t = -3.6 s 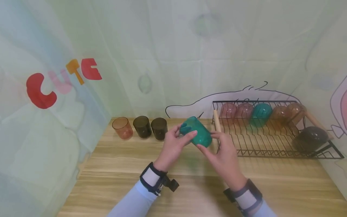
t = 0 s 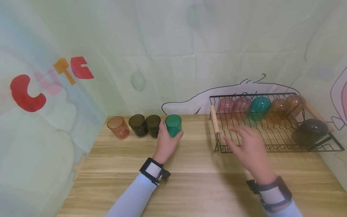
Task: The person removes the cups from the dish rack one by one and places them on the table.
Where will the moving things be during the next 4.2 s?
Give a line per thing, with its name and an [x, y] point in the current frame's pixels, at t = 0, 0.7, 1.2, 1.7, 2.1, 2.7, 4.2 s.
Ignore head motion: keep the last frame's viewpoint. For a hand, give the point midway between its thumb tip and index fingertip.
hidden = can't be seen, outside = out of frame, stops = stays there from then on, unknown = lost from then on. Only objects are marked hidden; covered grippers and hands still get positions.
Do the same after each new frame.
smoky gray translucent cup: [310, 133] [310, 133] [310, 133] [310, 133] [310, 133] [302, 130] [262, 117]
left hand: [167, 124] [170, 126] [176, 133] [178, 139] [179, 143] [178, 145] [178, 139]
right hand: [220, 133] [230, 129] [251, 122] [277, 119] [290, 116] [292, 129] [260, 111]

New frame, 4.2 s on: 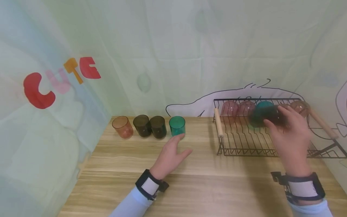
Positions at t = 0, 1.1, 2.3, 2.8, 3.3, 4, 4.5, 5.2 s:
smoky gray translucent cup: [267, 117] [213, 125] [201, 129] [199, 128] [192, 124] [190, 121] [194, 125] [199, 127]
left hand: [181, 140] [188, 130] [186, 125] [183, 124] [179, 119] [182, 118] [187, 122] [192, 123]
right hand: [264, 113] [213, 127] [202, 135] [202, 137] [214, 136] [222, 143] stops

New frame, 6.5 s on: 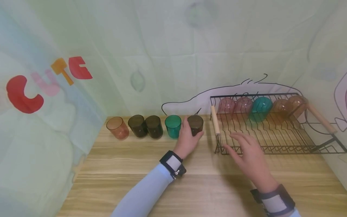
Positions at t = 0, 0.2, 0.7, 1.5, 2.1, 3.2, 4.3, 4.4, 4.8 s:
left hand: [187, 123] [187, 123] [179, 124] [172, 137] [171, 141] [171, 143] [172, 141] stops
right hand: [220, 141] [221, 140] [228, 135] [258, 118] [266, 111] [266, 108] [270, 115] [269, 116] [262, 112]

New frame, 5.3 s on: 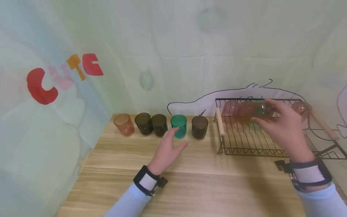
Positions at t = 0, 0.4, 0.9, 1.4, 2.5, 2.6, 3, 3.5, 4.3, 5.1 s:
amber translucent cup: [256, 111] [232, 113] [217, 117] [208, 123] [205, 127] [205, 127] [193, 127] [164, 123] [122, 126] [115, 138]
left hand: [177, 134] [174, 130] [180, 127] [185, 122] [187, 121] [187, 122] [177, 121] [152, 118] [111, 123] [108, 133]
right hand: [250, 110] [232, 113] [220, 122] [209, 129] [205, 133] [204, 134] [210, 131] [223, 128] [228, 136] [230, 136]

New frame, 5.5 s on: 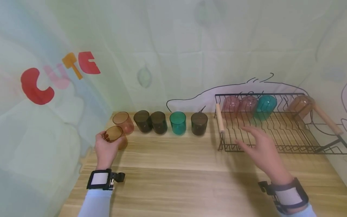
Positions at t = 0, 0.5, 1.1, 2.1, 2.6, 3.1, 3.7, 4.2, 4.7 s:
amber translucent cup: [300, 107] [300, 107] [300, 107] [300, 107] [291, 107] [292, 107] [294, 107] [285, 103] [271, 96]
left hand: [109, 133] [108, 134] [112, 122] [175, 136] [178, 139] stops
right hand: [230, 133] [230, 133] [242, 124] [270, 106] [281, 113] unknown

